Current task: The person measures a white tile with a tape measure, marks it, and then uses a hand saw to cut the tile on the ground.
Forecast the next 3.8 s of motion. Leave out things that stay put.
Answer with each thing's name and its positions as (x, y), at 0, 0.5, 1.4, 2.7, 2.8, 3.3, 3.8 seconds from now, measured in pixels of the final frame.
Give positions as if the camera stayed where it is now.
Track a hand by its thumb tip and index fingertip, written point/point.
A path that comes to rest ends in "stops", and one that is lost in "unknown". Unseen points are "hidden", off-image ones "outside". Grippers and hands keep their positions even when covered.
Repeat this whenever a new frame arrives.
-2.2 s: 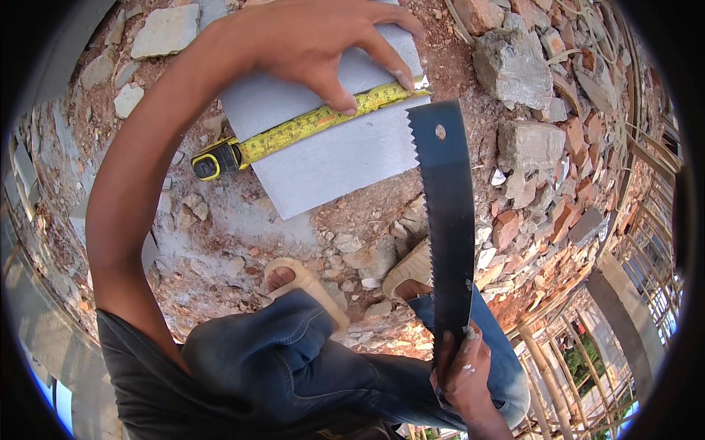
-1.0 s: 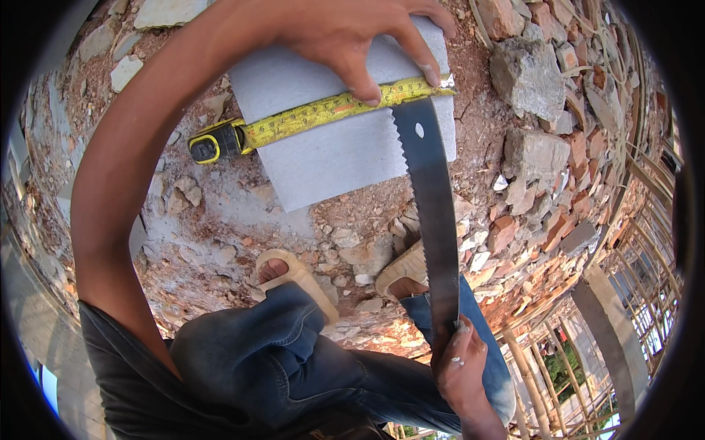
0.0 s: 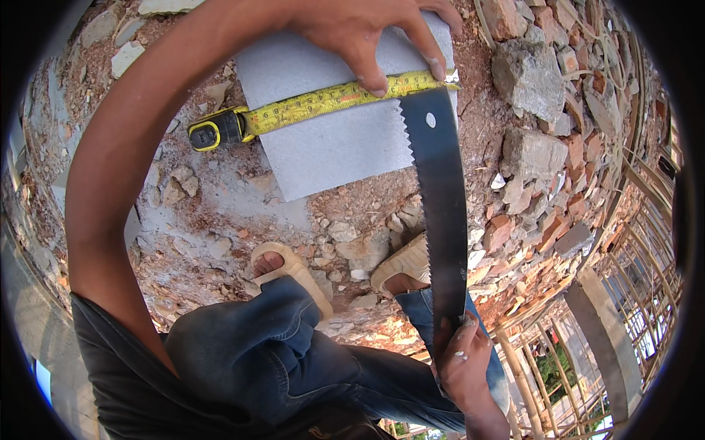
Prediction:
hand saw with orange handle: (446, 231) (443, 231) (444, 232) (553, 211) (551, 208) (506, 141) (480, 121)
yellow and black tape measure: (217, 131) (217, 130) (218, 130) (290, 79) (297, 76) (210, 127) (202, 87)
left hand: (372, 76)/(432, 66) (367, 81)/(430, 69) (372, 76)/(434, 65) (361, 82)/(368, 59) (365, 83)/(364, 59) (135, 133)/(136, 92) (161, 152)/(148, 129)
right hand: (444, 328)/(455, 321) (441, 329)/(454, 320) (443, 330)/(449, 329) (553, 248)/(572, 231) (549, 236)/(567, 222) (506, 170)/(523, 158) (483, 142)/(500, 133)

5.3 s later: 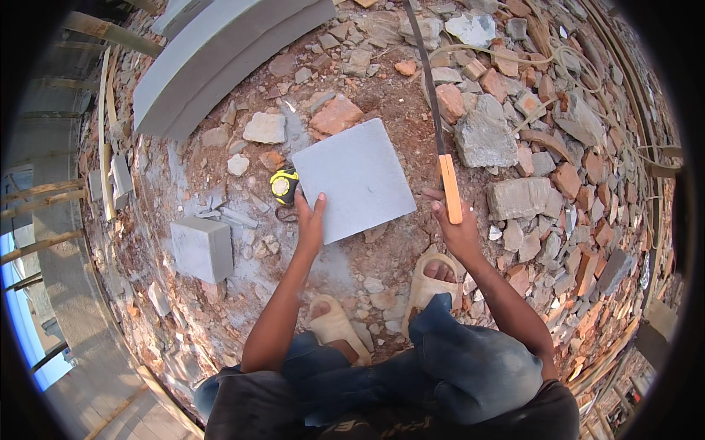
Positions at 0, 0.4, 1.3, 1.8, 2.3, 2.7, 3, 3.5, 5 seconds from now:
hand saw with orange handle: (436, 121) (399, 103) (419, 107) (395, 164) (379, 169) (378, 169) (376, 170) (372, 176) (370, 175)
square white-grey tile block: (354, 181) (354, 181) (337, 141) stops
left hand: (321, 194)/(299, 179) (328, 193)/(307, 178) (319, 153)/(282, 154) (345, 135)/(312, 109) (345, 134)/(313, 109) (346, 134)/(312, 109) (345, 134)/(315, 108) (342, 137)/(326, 111) (341, 135)/(325, 109)
right hand: (431, 204)/(431, 199) (400, 166)/(402, 157) (419, 185)/(429, 196) (414, 254)/(427, 256) (405, 251)/(417, 250) (403, 251)/(412, 248) (398, 252)/(408, 249) (393, 252)/(401, 248) (394, 248)/(403, 247)

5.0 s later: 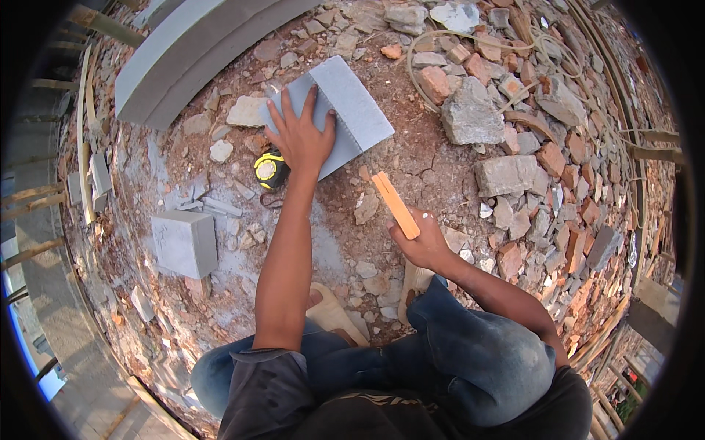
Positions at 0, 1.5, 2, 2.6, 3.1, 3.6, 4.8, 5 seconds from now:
hand saw with orange handle: (361, 152) (377, 159) (388, 172) (399, 191) (419, 205) (433, 228) (417, 156) (388, 179)
right hand: (389, 225)/(398, 224) (405, 232)/(412, 242) (414, 248)/(420, 254) (430, 276)/(435, 281) (452, 301)/(456, 304) (467, 327)/(471, 332) (455, 262)/(464, 265) (417, 270)/(430, 274)

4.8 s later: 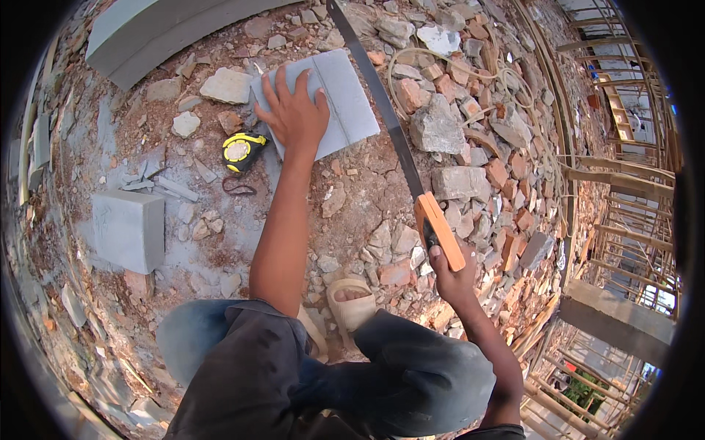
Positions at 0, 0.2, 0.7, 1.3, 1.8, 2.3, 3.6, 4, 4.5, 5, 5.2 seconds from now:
hand saw with orange handle: (402, 152) (367, 170) (347, 180) (360, 174) (368, 174) (368, 174) (370, 191) (372, 202) (378, 224) (383, 241) (391, 259)
left hand: (317, 93)/(304, 73) (308, 93)/(297, 71) stops
right hand: (434, 247)/(437, 251) (392, 257)/(403, 261) (379, 268)/(387, 267) (392, 260)/(400, 260) (402, 260)/(405, 259) (403, 261)/(404, 258) (405, 280)/(408, 281) (410, 293)/(411, 294) (412, 313)/(414, 313) (417, 334)/(419, 332) (420, 339)/(421, 335)

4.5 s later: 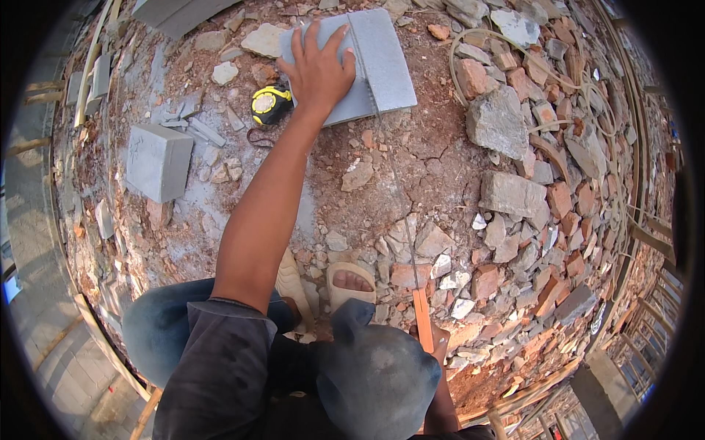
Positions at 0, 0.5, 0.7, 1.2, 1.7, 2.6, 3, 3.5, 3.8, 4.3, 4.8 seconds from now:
hand saw with orange handle: (405, 220) (409, 241) (412, 263) (399, 162) (389, 164) (385, 150) (380, 147) (379, 135) (384, 150) (392, 150) (377, 153)
right hand: (408, 331)/(411, 332) (407, 355)/(411, 354) (408, 361)/(412, 357) (405, 270)/(412, 271) (394, 257)/(401, 264) (388, 233)/(390, 233) (384, 235)/(389, 236) (386, 225)/(389, 226) (394, 243)/(397, 245) (402, 246)/(409, 247) (383, 241)/(384, 243)

